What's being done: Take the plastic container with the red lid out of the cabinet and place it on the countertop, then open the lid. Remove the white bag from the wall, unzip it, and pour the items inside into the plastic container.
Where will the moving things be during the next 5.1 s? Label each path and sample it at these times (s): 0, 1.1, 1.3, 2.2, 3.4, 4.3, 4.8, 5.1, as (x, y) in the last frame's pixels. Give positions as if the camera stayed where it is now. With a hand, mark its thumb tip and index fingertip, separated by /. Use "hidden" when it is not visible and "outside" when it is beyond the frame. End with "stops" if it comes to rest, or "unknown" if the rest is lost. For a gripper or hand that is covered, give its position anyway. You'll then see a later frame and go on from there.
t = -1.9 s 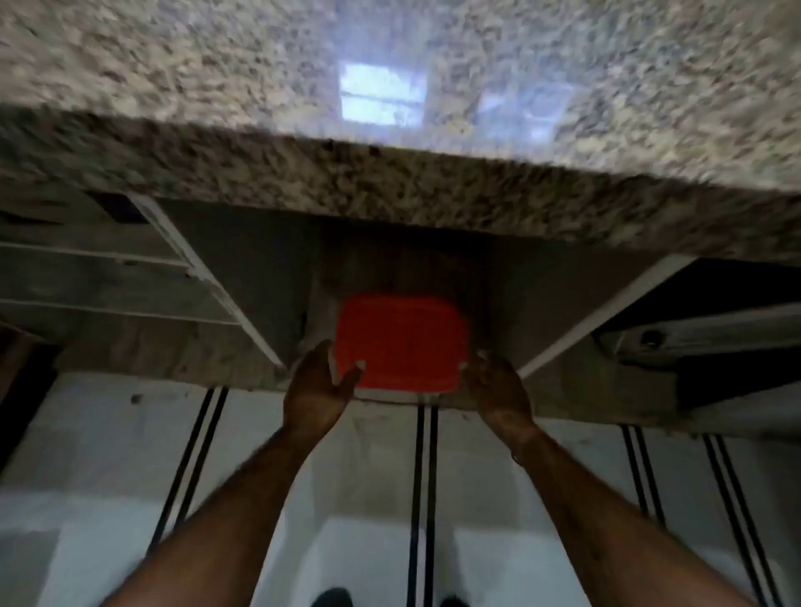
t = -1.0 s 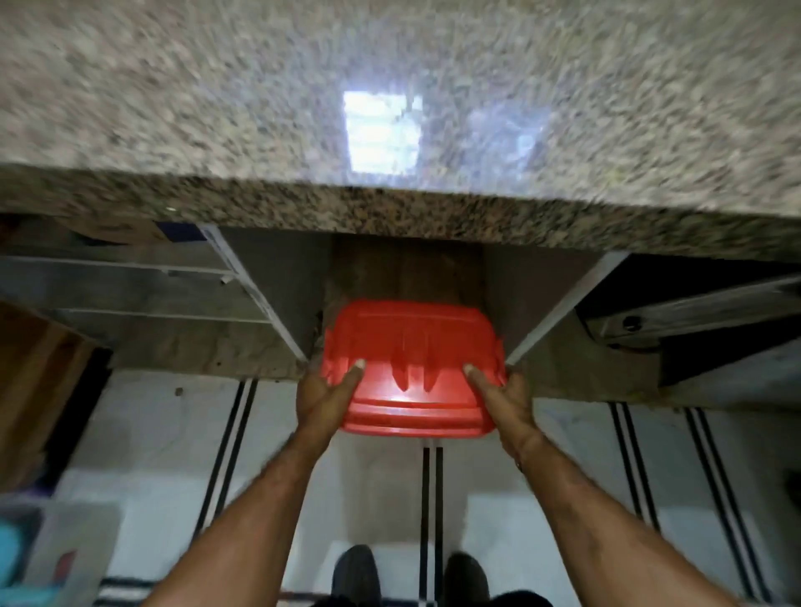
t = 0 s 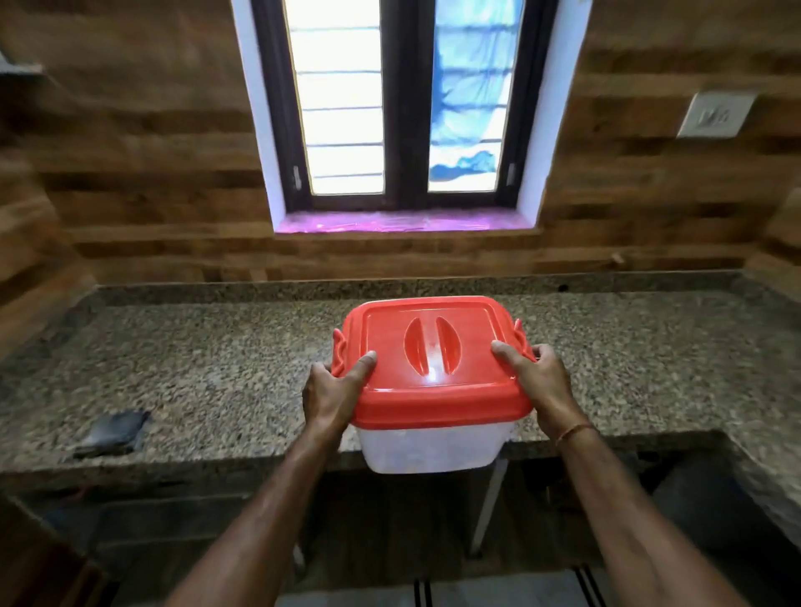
translucent plastic container: (433, 444) (473, 365) (473, 360) (467, 356) (449, 315) (452, 319) (458, 310) (458, 310)
red plastic lid: (433, 358) (450, 343) (449, 346) (448, 343) (567, 359) (522, 413) (569, 376) (569, 376)
left hand: (372, 350)/(345, 365) (392, 306)/(404, 324) (393, 299)/(387, 305) (424, 292)/(403, 296) (527, 292)/(500, 282) (527, 289)/(496, 280) (399, 260)/(373, 253) (253, 244)/(226, 234)
right hand: (494, 342)/(513, 348) (508, 285)/(510, 297) (504, 281)/(515, 293) (507, 280)/(514, 292) (632, 315)/(641, 310) (585, 328)/(592, 324) (453, 226)/(452, 226) (318, 209)/(321, 210)

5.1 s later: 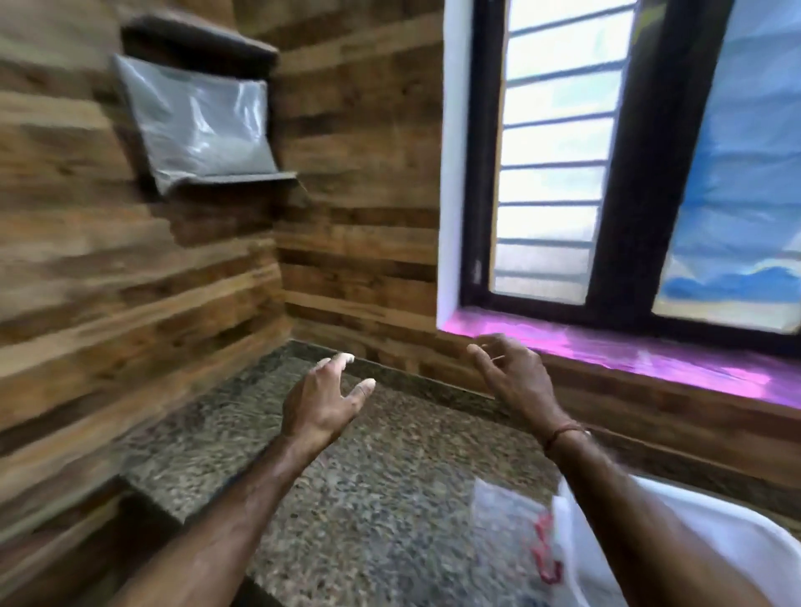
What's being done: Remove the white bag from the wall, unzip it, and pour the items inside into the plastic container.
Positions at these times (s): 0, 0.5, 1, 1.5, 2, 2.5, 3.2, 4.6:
white zippered bag: (200, 125) (200, 125) (226, 150) (247, 165) (249, 151) (328, 246) (414, 490) (442, 510)
left hand: (374, 378)/(354, 355) (219, 196)/(200, 173) (172, 86)/(146, 54) (163, 69)/(145, 60) (157, 46)/(148, 51) (245, 144)/(227, 156) (347, 436)/(318, 439) (338, 516)/(315, 526)
right hand: (467, 347)/(473, 344) (284, 181)/(293, 174) (221, 96)/(230, 82) (218, 86)/(211, 68) (229, 79)/(241, 85) (314, 167)/(341, 172) (431, 414)/(438, 411) (317, 485)/(329, 501)

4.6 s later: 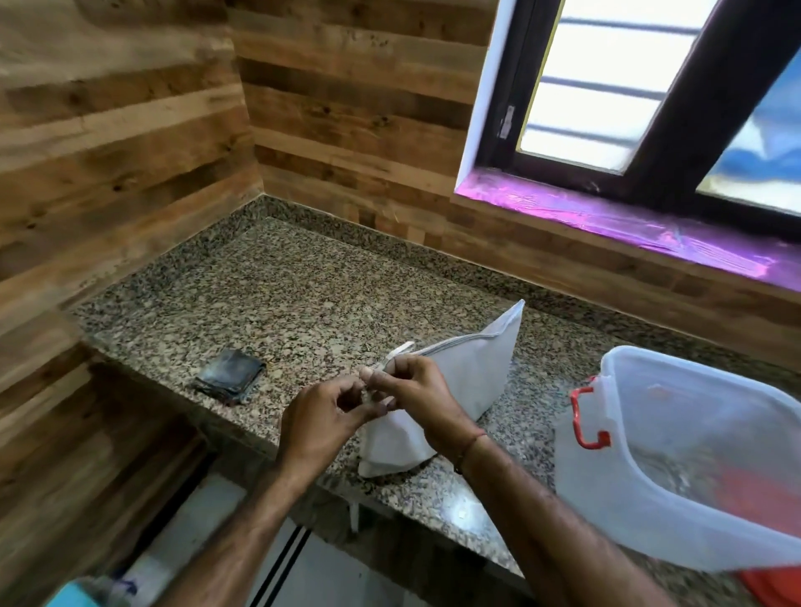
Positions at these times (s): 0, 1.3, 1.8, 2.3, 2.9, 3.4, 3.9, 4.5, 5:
white zippered bag: (457, 382) (457, 397) (451, 391) (445, 389) (460, 412) (455, 419) (442, 396) (610, 283) (714, 372)
left hand: (389, 401)/(361, 410) (399, 414)/(387, 408) (361, 365)/(379, 405) (390, 407)/(407, 430) (426, 454)/(387, 409) (423, 447)/(406, 435) (414, 414)/(395, 395) (580, 276)/(548, 243) (670, 373)/(650, 310)
right hand: (363, 370)/(376, 385) (538, 297)/(545, 316) (509, 287)/(521, 303) (507, 327)/(507, 334) (532, 354)/(516, 353) unknown

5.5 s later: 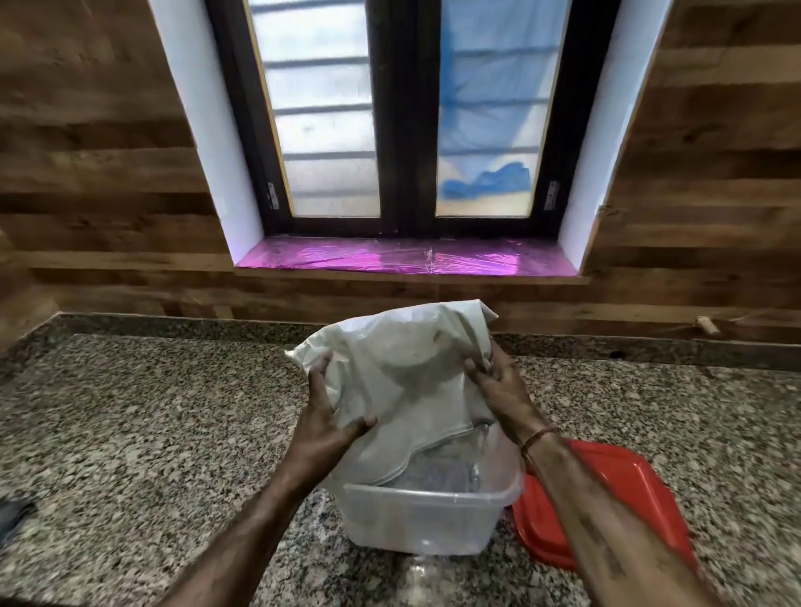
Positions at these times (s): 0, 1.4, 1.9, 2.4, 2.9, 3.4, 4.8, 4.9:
white zippered bag: (403, 382) (403, 394) (414, 395) (420, 400) (409, 417) (411, 397) (418, 386) (419, 390)
left hand: (382, 418)/(335, 347) (322, 357)/(320, 359) (333, 348)/(322, 345) (341, 342)/(333, 336) (348, 348)/(346, 350) (344, 370)/(344, 382) (372, 324)/(308, 304) (385, 349)/(343, 297)
right hand: (462, 364)/(461, 334) (494, 318)/(476, 329) (500, 315)/(488, 326) (491, 341)/(498, 345) (408, 368)/(417, 364) (436, 331)/(449, 342) stops

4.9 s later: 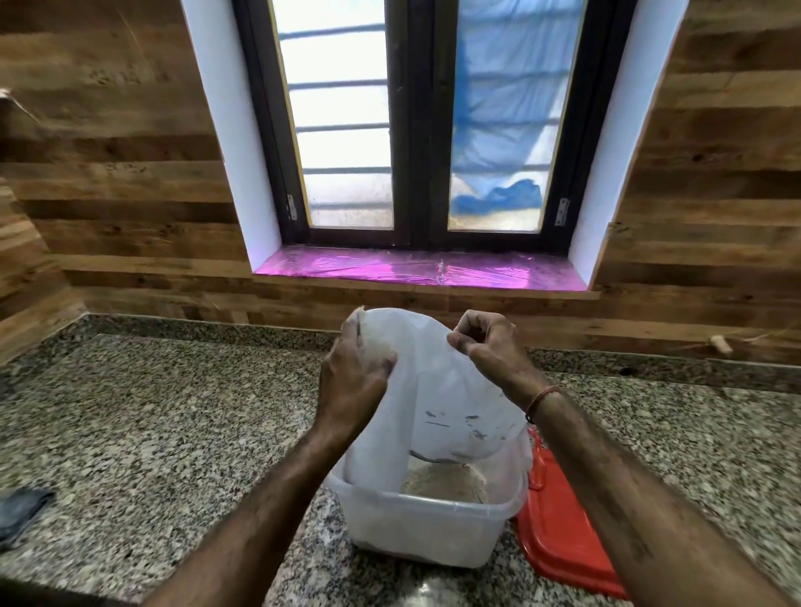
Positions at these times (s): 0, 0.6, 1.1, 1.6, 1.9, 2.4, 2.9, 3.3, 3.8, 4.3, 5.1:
white zippered bag: (425, 394) (417, 411) (408, 396) (416, 387) (419, 385) (433, 397) (413, 416) (407, 410) (408, 405) (402, 398) (395, 390)
left hand: (394, 353)/(355, 302) (378, 343)/(369, 296) (369, 360)/(362, 351) (373, 423)/(358, 409) (351, 425)/(338, 423) (396, 381)/(357, 333) (391, 371)/(376, 323) (376, 346)/(363, 347) (382, 351)/(393, 350) (425, 324)/(426, 328) (424, 306)/(418, 315)
right hand: (449, 337)/(459, 348) (434, 352)/(446, 359) (443, 341)/(453, 347) (432, 331)/(452, 333) (436, 336)/(452, 334) (430, 342)/(449, 343) (409, 366)/(425, 361) (463, 377)/(475, 375) (474, 353)/(483, 348) (467, 349)/(464, 332) (476, 412)/(496, 409)

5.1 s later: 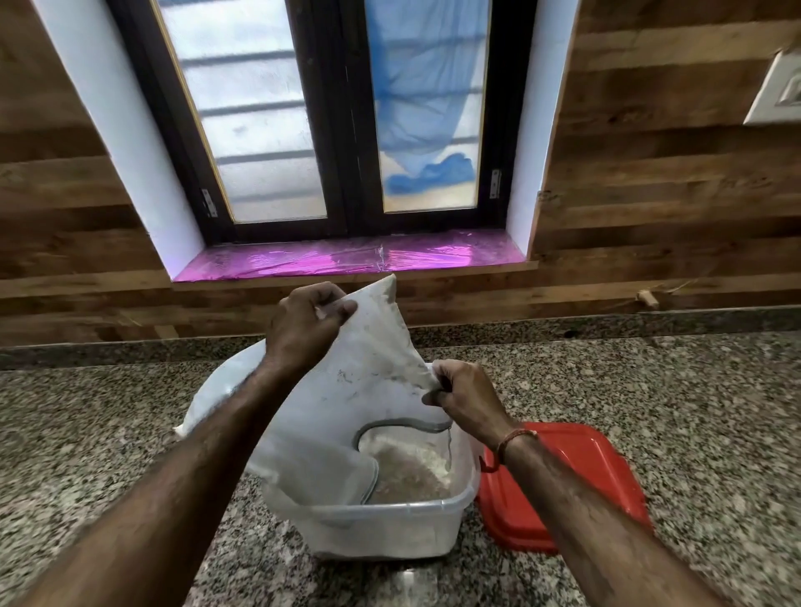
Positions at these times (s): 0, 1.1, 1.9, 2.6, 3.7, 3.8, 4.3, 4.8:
white zippered bag: (335, 394) (358, 414) (341, 405) (332, 408) (359, 403) (350, 406) (352, 402) (351, 377)
left hand: (355, 301)/(349, 311) (414, 310)/(394, 323) (365, 307)/(349, 326) (366, 306)/(351, 322) (329, 354)/(315, 353) (315, 351)/(313, 353) (292, 343)/(266, 349) (272, 333)/(266, 328)
right hand: (426, 401)/(444, 397) (395, 329)/(400, 333) (411, 383)/(423, 385) (407, 334)/(414, 350) (452, 345)/(460, 350) (431, 349)/(439, 345) (460, 338)/(463, 341) (437, 383)/(440, 363)

